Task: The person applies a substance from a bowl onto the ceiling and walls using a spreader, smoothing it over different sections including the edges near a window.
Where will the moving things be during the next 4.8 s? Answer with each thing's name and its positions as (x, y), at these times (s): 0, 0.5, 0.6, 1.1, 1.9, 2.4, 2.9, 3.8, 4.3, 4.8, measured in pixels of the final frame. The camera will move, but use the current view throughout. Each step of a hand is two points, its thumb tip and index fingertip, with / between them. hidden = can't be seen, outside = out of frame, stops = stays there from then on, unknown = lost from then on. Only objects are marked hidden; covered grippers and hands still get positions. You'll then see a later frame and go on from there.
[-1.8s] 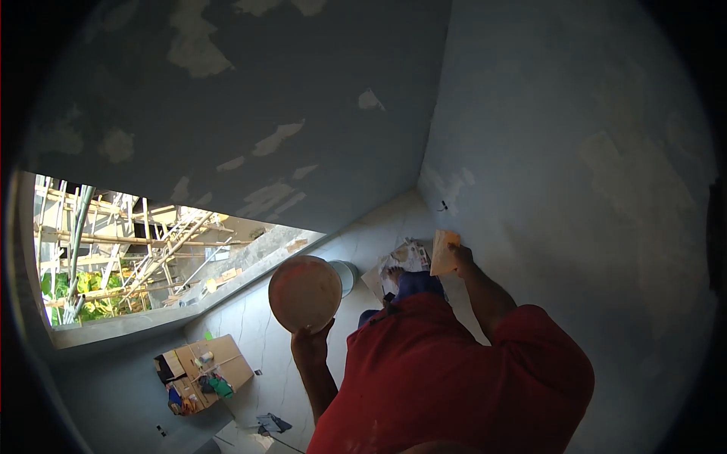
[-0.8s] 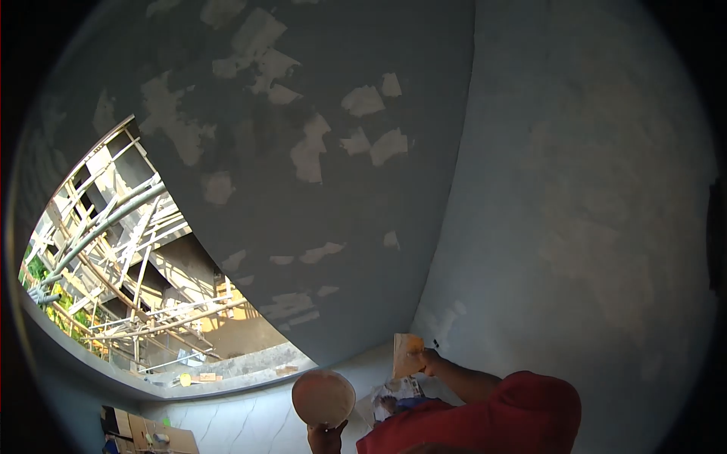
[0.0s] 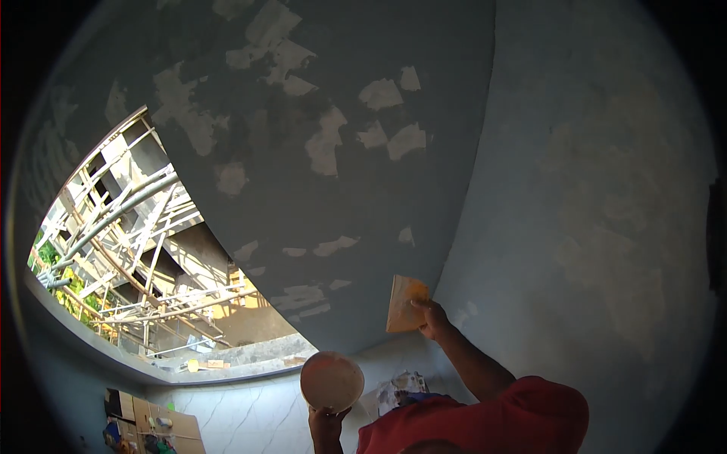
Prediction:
round orange putty bowl: (332, 381) (349, 349) (349, 343) (348, 351) (306, 373) (311, 369) (308, 367) (313, 377) (315, 385) (313, 393)
orange flat putty spreader: (407, 303) (397, 262) (397, 249) (395, 111) (311, 118) (328, 95) (353, 68) (318, 196) (364, 312) (342, 349)
left hand: (336, 406)/(331, 399) (357, 375)/(344, 360) (350, 368)/(341, 353) (353, 379)/(339, 365) (312, 400)/(303, 388) (325, 392)/(312, 382) (315, 393)/(306, 379) (320, 394)/(310, 385) (320, 404)/(312, 399) (323, 419)/(313, 413)
right hand: (412, 302)/(411, 298) (405, 261)/(399, 245) (405, 248)/(398, 234) (399, 116)/(399, 108) (313, 132)/(314, 110) (339, 110)/(335, 96) (363, 86)/(362, 71) (323, 193)/(324, 189) (367, 313)/(365, 309) (342, 348)/(344, 346)

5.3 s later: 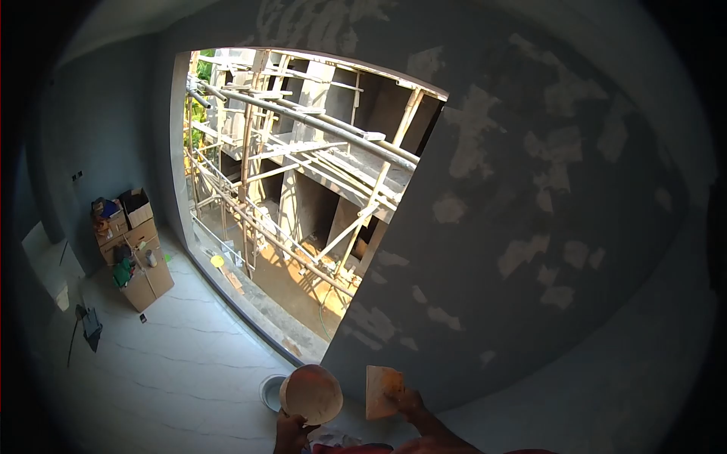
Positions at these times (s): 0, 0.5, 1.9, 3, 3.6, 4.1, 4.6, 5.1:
round orange putty bowl: (311, 395) (305, 397) (290, 403) (335, 438) (372, 443) (325, 450) outside outside
orange flat putty spreader: (384, 390) (377, 398) (371, 397) (404, 447) outside (408, 451) outside outside
left hand: (304, 420)/(298, 402) (298, 421)/(289, 402) (287, 428)/(274, 410) outside/(312, 444) outside/(353, 445) outside/(312, 446) outside outside
right hand: (386, 389)/(386, 391) (378, 399)/(383, 398) (371, 397)/(375, 394) (408, 444)/(409, 443) outside (409, 452)/(412, 453) outside outside

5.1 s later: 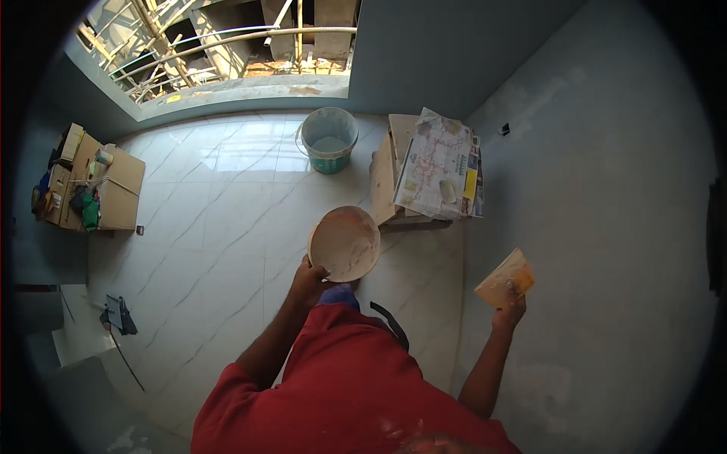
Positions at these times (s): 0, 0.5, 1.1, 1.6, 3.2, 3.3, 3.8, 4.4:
round orange putty bowl: (344, 244) (299, 279) (218, 188) (279, 132) (307, 220) (307, 223) (307, 149) (332, 99)
orange flat putty spreader: (505, 279) (391, 325) (327, 207) (341, 159) (304, 280) (302, 290) (323, 240) (336, 103)
teal and white bucket: (329, 138) (329, 138) (329, 138) (329, 138) (321, 248) (318, 254) (316, 244) (316, 244)
left hand: (325, 273)/(326, 250) (278, 307)/(286, 288) (195, 208)/(210, 201) (258, 125)/(263, 131) (311, 203)/(318, 209) (311, 207)/(317, 214) (301, 135)/(306, 140) (325, 92)/(329, 94)
right hand: (513, 284)/(516, 278) (400, 325)/(396, 323) (333, 205)/(333, 210) (346, 160)/(342, 162) (298, 276)/(303, 279) (292, 283)/(301, 289) (320, 236)/(319, 248) (337, 107)/(340, 106)

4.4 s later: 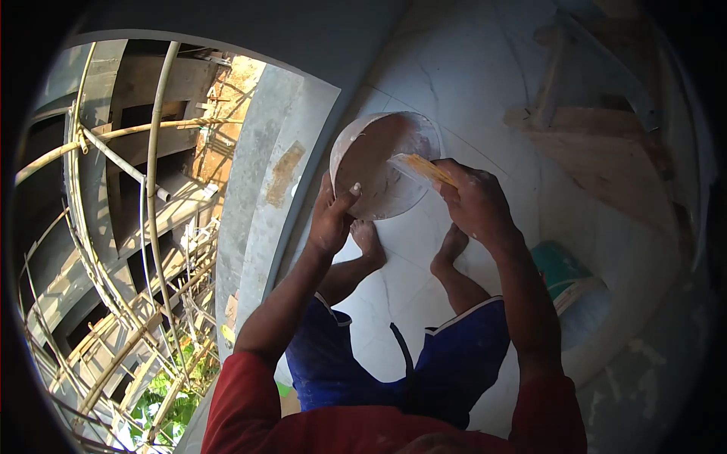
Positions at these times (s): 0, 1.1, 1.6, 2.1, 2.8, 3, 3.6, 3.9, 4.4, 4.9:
round orange putty bowl: (385, 166) (397, 139) (276, 168) (260, 174) (251, 180) stops
orange flat putty spreader: (421, 171) (475, 107) (402, 122) (356, 112) (360, 108) (355, 100) (346, 107) (364, 96) (366, 95) (367, 89)
left hand: (356, 187)/(353, 162) (364, 142)/(369, 136) (260, 204)/(259, 184) (247, 212)/(258, 185) (239, 215)/(244, 193) (241, 220)/(250, 192) (237, 218)/(243, 195) (240, 216)/(250, 190) unknown
right hand: (445, 181)/(442, 167) (481, 110)/(469, 95) (407, 119)/(406, 112) (358, 118)/(359, 109) (359, 116)/(361, 109) (357, 108)/(358, 103) (347, 116)/(350, 104) (363, 105)/(364, 97) (362, 105)/(366, 96) (366, 99)/(368, 92)

